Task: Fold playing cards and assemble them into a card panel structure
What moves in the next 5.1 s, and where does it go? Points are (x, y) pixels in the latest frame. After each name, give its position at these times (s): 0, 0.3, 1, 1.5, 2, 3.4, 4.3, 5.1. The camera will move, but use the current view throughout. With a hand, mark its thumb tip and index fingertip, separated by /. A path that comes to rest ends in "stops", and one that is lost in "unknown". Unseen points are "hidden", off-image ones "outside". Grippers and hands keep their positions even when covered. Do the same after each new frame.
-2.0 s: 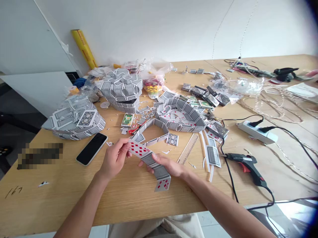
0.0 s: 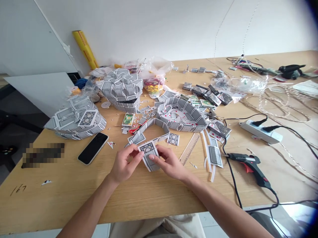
short folded playing-card strip: (150, 157) (149, 160) (147, 160) (150, 157) (149, 156) (149, 152) (149, 155) (145, 151)
left hand: (142, 152)/(140, 157) (142, 152)/(140, 158) (140, 151)/(139, 158) (143, 153)/(139, 144) (144, 154)/(141, 154) (144, 158)/(147, 155) (146, 155)/(147, 154) (138, 147)/(137, 144)
right hand: (149, 156)/(151, 159) (146, 159)/(151, 163) (146, 160)/(151, 164) (149, 156)/(150, 158) (152, 154)/(154, 147) (156, 156)/(150, 152) (154, 153)/(151, 154) (150, 155)/(150, 159)

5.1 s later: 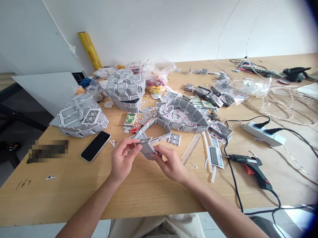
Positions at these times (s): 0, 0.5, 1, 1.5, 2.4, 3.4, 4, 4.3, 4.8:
short folded playing-card strip: (147, 149) (133, 172) (140, 191) (119, 187) (129, 173) (125, 171) (125, 172) (126, 171) (127, 169)
left hand: (140, 145)/(139, 143) (134, 175)/(128, 164) (151, 191)/(138, 177) (130, 185)/(121, 178) (138, 187)/(136, 175) (131, 187)/(132, 191) (134, 188)/(135, 191) (136, 187)/(137, 190) (136, 184)/(135, 192)
right hand: (152, 153)/(151, 157) (143, 180)/(140, 182) (140, 153)/(135, 150) (143, 158)/(137, 161) (150, 174)/(144, 174) (152, 172)/(145, 174) (151, 173)/(146, 173) (150, 171)/(146, 173) (149, 169)/(146, 173)

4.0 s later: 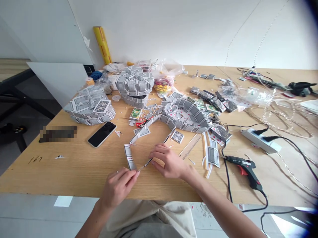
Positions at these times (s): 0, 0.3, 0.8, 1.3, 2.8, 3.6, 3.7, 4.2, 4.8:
short folded playing-card strip: (129, 158) (131, 157) (132, 156) (134, 154) (140, 158) (139, 162) stops
left hand: (136, 172)/(137, 175) (138, 172)/(139, 175) (138, 170)/(137, 177) (143, 167)/(142, 172) (134, 144)/(133, 143) (127, 145)/(127, 148) (128, 145)/(127, 148) (128, 146)/(128, 148) (131, 146)/(129, 145)
right hand: (153, 162)/(148, 162) (152, 160)/(148, 162) (151, 158)/(148, 161) (151, 158)/(148, 160) (135, 136)/(134, 138) (138, 135)/(137, 138) (138, 135)/(136, 138) (138, 135)/(136, 138) (142, 137)/(135, 133)

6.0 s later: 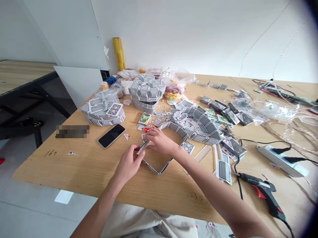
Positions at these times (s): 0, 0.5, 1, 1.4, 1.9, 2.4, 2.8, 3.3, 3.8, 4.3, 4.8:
short folded playing-card strip: (151, 167) (151, 167) (151, 165) (151, 167) (151, 167) (151, 165) (150, 163) (151, 166) (143, 168) (149, 172) (154, 177)
left hand: (144, 152)/(142, 150) (143, 149)/(141, 153) (145, 145)/(142, 149) (144, 145)/(142, 150) (147, 145)/(141, 149) (146, 148)/(140, 153) (144, 147)/(143, 155) (144, 153)/(143, 147) (137, 162)/(137, 162) (139, 165)/(141, 167) (142, 171)/(144, 171)
right hand: (147, 147)/(143, 141) (143, 147)/(138, 140) (142, 142)/(139, 139) (141, 143)/(140, 139) (142, 144)/(139, 140) (144, 144)/(139, 140) (144, 146)/(138, 137) (144, 155)/(144, 141) (146, 172)/(149, 162) (159, 182)/(161, 175) (168, 185)/(168, 181)

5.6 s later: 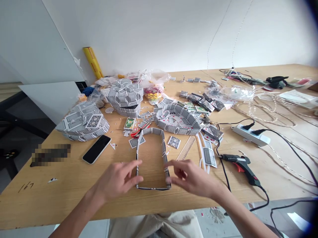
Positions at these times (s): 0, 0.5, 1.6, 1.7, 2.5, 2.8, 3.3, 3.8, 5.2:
short folded playing-card strip: (153, 188) (154, 190) (160, 194) stops
long bent playing-card wall strip: (152, 131) (151, 131) (147, 134) (147, 135) (146, 134) (149, 133) stops
single gray-backed playing card: (137, 141) (137, 141) (137, 141) (137, 141) (137, 141) (137, 141) (137, 141) (137, 141) (129, 134)
left hand: (142, 178)/(142, 163) (139, 147)/(138, 139) (140, 134)/(145, 135) (140, 135)/(145, 135) (141, 139)/(142, 136) (137, 133)/(137, 136) (133, 142)/(130, 150) (136, 145)/(134, 140) (126, 134)/(123, 133)
right hand: (165, 178)/(164, 170) (160, 137)/(158, 129) (153, 136)/(146, 134) (154, 136)/(146, 135) (149, 136)/(145, 136) (156, 126)/(154, 127) (167, 136)/(166, 134) (167, 137)/(165, 135) (165, 138)/(163, 137)

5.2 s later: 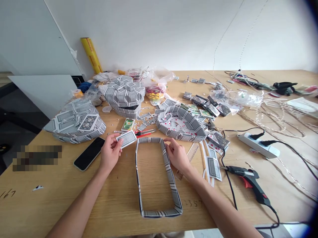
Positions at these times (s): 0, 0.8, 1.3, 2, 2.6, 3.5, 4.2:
single gray-backed playing card: (127, 139) (138, 144) (141, 147) (143, 146) (141, 144) (146, 143) (145, 145)
left hand: (123, 139)/(120, 136) (133, 145)/(130, 140) (136, 146)/(133, 143) (138, 143)/(135, 143) (135, 142)/(133, 143) (136, 145)/(135, 143) (135, 146)/(137, 142)
right hand: (167, 145)/(164, 142) (166, 145)/(163, 143) (167, 146)/(163, 143) (166, 146)/(162, 143) (148, 149)/(148, 140) (151, 150)/(146, 140) (150, 150)/(144, 143)

